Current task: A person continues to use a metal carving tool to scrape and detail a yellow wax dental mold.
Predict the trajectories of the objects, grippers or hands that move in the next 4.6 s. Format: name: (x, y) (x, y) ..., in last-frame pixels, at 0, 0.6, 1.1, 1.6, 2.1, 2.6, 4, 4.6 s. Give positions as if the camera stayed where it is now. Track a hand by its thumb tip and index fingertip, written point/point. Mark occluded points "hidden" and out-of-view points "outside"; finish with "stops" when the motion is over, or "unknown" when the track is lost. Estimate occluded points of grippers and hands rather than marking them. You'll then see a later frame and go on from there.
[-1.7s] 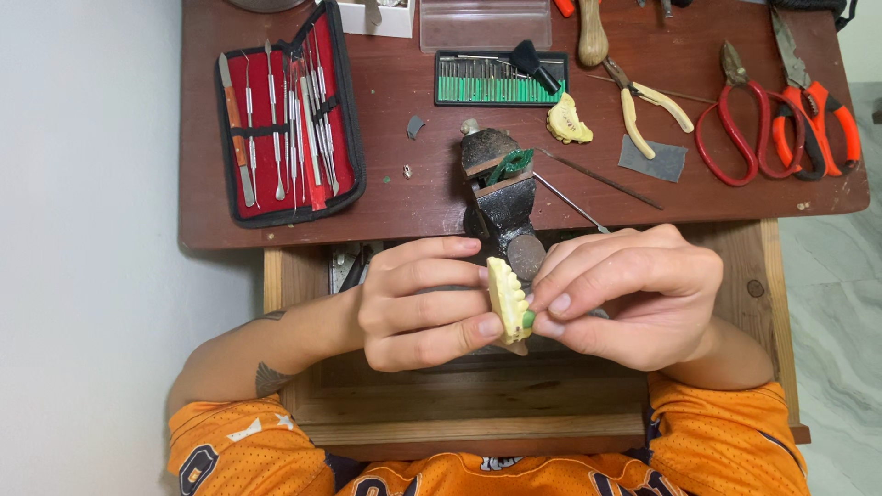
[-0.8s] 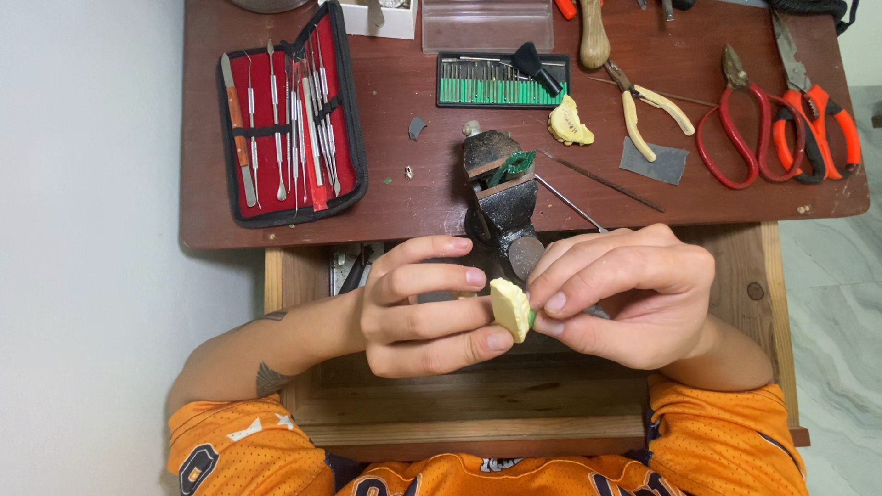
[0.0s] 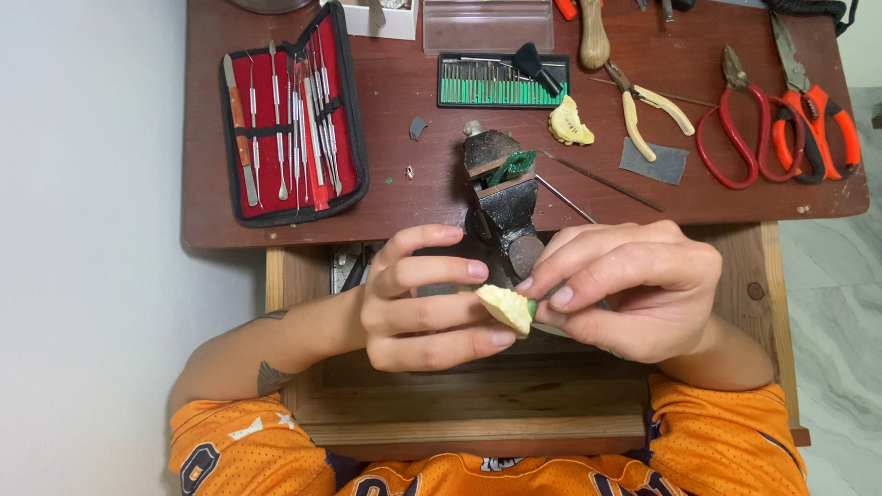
yellow dental mold with green wax tooth: (506, 309) (495, 274) (488, 240) (488, 242) (491, 241) (494, 242) (500, 247) (501, 248)
thin metal carving file: (601, 180) (601, 180) (568, 164) (586, 141) (539, 221) stops
left hand: (494, 332)/(504, 336) (516, 306)/(513, 262) (511, 270)/(516, 226) (513, 274)/(498, 231) (517, 261)/(494, 226) (519, 257)/(495, 228) (524, 257)/(501, 214) (521, 255)/(500, 212)
right hand: (545, 317)/(561, 302) (554, 243)/(585, 228) (586, 171)/(593, 156) (598, 151)/(602, 150) (573, 222)/(560, 215) (574, 227)/(562, 221) stops

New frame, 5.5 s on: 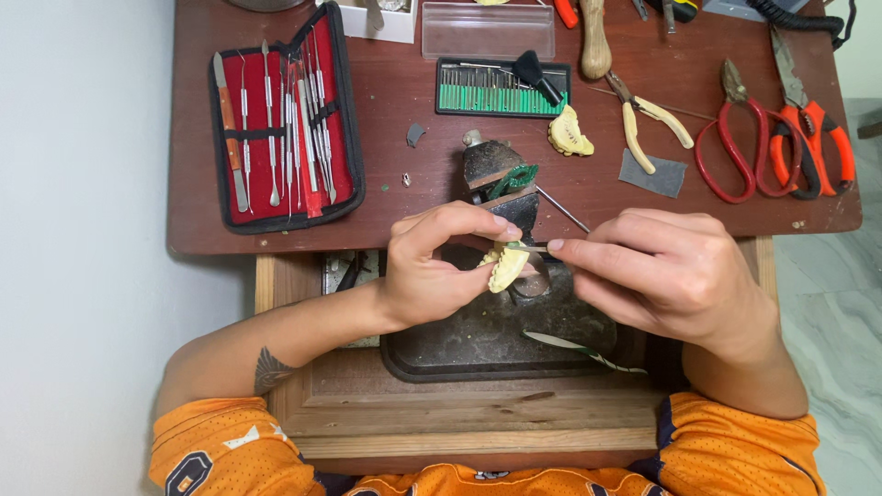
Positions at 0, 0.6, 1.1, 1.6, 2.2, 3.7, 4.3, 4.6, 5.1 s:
yellow dental mold with green wax tooth: (506, 266) (509, 268) (506, 266) (501, 264) (495, 262) (497, 239) (500, 242) (502, 244) (502, 253)
left hand: (529, 272)/(501, 227) (522, 260)/(503, 229) (524, 263)/(504, 227) (524, 273)/(502, 226) (523, 270)/(502, 226) (488, 261)/(505, 198) (499, 265)/(512, 198) (506, 272)/(514, 193) (510, 284)/(512, 224)
right hand: (571, 271)/(561, 247) (570, 271)/(560, 247) (562, 252)/(546, 237) (556, 244)/(543, 234) (545, 236)/(541, 248) (565, 232)/(557, 231) (546, 241)/(545, 256) (557, 249)/(554, 262) (551, 256)/(545, 270)

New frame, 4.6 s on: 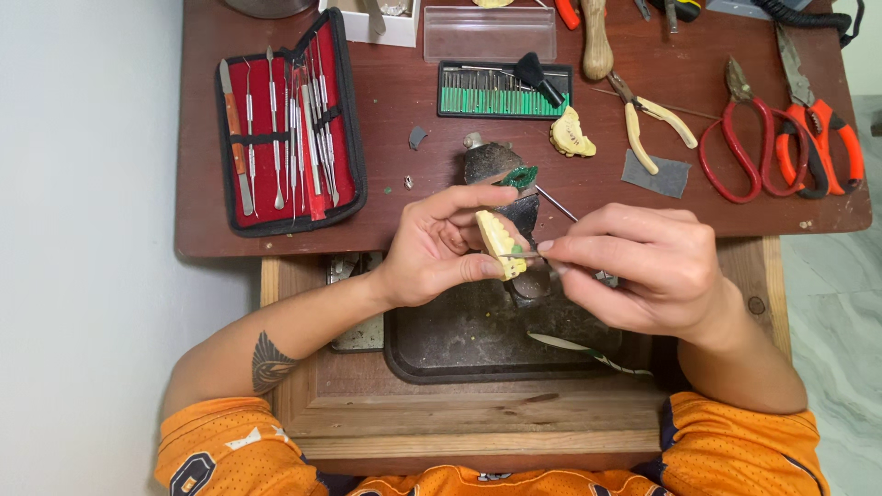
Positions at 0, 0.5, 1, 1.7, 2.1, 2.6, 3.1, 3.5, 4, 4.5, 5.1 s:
thin metal carving file: (532, 255) (526, 260) (523, 253) (526, 260) (517, 249) (517, 247) (529, 232) (523, 237) (557, 230) (553, 232) (541, 241)
left hand: (506, 273)/(514, 195) (510, 286)/(512, 225) (511, 286)/(510, 233) (510, 281)/(503, 231) (502, 271)/(495, 224) (501, 270)/(498, 220) (481, 235)/(502, 192) (486, 238)/(510, 188) (489, 239)/(522, 199) (496, 245)/(527, 210) (497, 253)/(530, 214)
right hand: (556, 251)/(553, 263) (550, 258)/(544, 271) (548, 256)/(542, 267) (549, 261)/(545, 274) (539, 255)/(533, 265) (542, 250)/(536, 263) (548, 231)/(544, 225) (541, 230)/(537, 242) (544, 231)/(532, 248) (547, 241)/(535, 256) (541, 257)/(525, 270)

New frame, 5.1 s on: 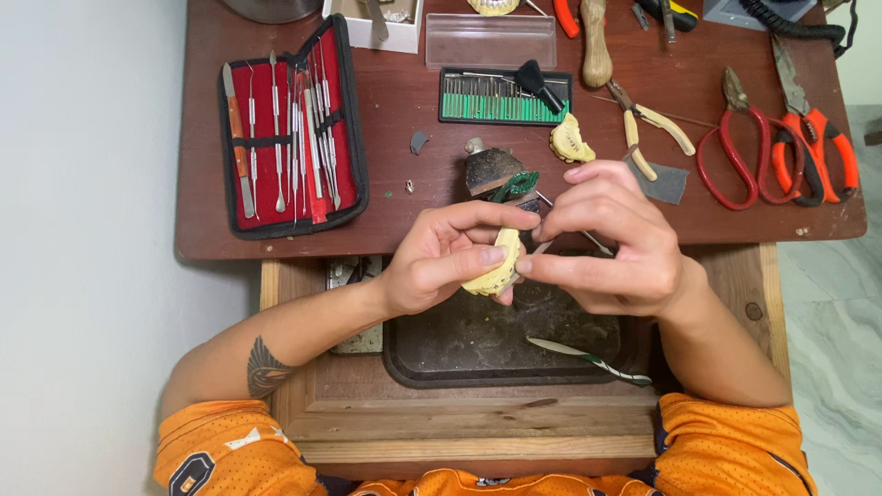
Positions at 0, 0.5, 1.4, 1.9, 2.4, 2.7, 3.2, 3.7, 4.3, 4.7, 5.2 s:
yellow dental mold with green wax tooth: (498, 265) (497, 263) (499, 264) (506, 254) (504, 258) (504, 261) (505, 263) (509, 268) (515, 271) (518, 279) (519, 281)
thin metal carving file: (543, 247) (547, 243) (547, 243) (556, 238) (560, 232) (557, 237) (555, 235) (547, 245) (542, 261) (536, 274) (542, 276)
left hand: (499, 258)/(532, 220) (499, 257)/(526, 220) (498, 254)/(521, 220) (501, 259)/(524, 205) (502, 275)/(509, 227) (501, 274)/(506, 226) (499, 273)/(500, 232) (504, 281)/(505, 237) (509, 287)/(517, 245) (508, 290)/(517, 248) (513, 297)/(523, 256)
right hand: (543, 262)/(526, 275) (547, 249)/(529, 268) (544, 253)/(529, 271) (553, 244)/(539, 262) (551, 241)/(544, 257) (547, 246)/(541, 262) (545, 245)/(541, 258) (540, 254)/(534, 264) (553, 252)/(549, 262) (548, 262)/(540, 273) (555, 264)/(552, 274)

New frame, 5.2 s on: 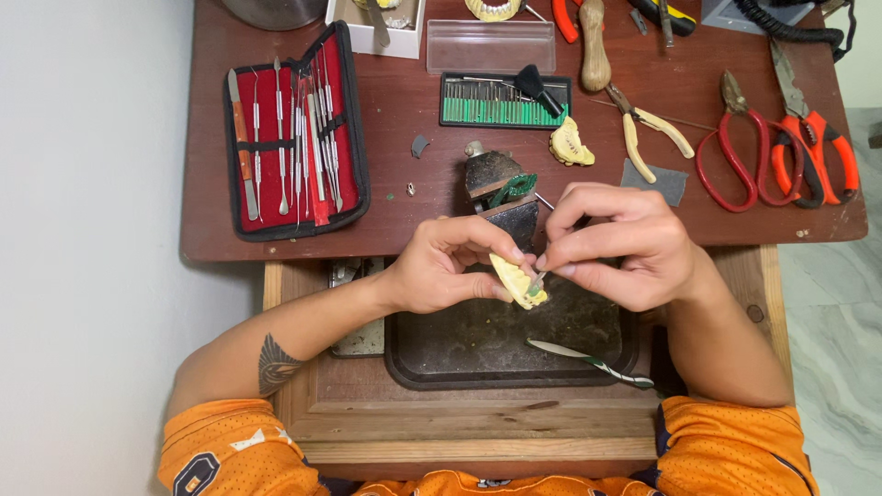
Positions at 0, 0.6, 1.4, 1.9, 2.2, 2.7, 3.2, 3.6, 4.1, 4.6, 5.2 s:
left hand: (512, 296)/(522, 256) (513, 295)/(525, 254) (517, 300)/(528, 269) (517, 300)/(530, 271) (519, 301)/(533, 269) (519, 300)/(531, 268) (519, 302)/(526, 274) (520, 303)/(527, 275) (520, 299)/(520, 271) stops

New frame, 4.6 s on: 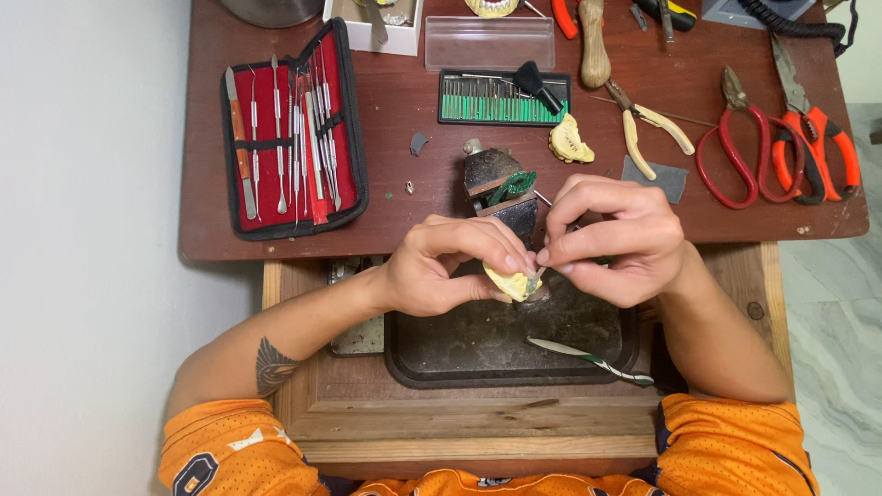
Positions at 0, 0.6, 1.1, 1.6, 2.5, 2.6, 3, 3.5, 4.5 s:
yellow dental mold with green wax tooth: (513, 282) (512, 282) (515, 281) (515, 279) (509, 279) (507, 281) (512, 284) (506, 279) (510, 256)
thin metal carving file: (540, 271) (536, 279) (541, 272) (541, 272) (545, 269) (534, 272) (542, 276) (536, 275) (521, 269)
left hand: (520, 300)/(518, 273) (518, 297)/(515, 270) (517, 294)/(518, 264) (517, 294)/(518, 264) (510, 309)/(499, 273) (512, 309)/(499, 276) (517, 310)/(503, 280) (518, 310)/(486, 272) (519, 294)/(492, 264)
right hand: (548, 256)/(549, 271) (546, 264)/(549, 279) (551, 255)/(552, 270) (551, 255)/(553, 270) (572, 259)/(560, 258) (560, 270)/(548, 263) (575, 273)/(565, 268) (565, 282)/(555, 268) (550, 275)/(542, 264)

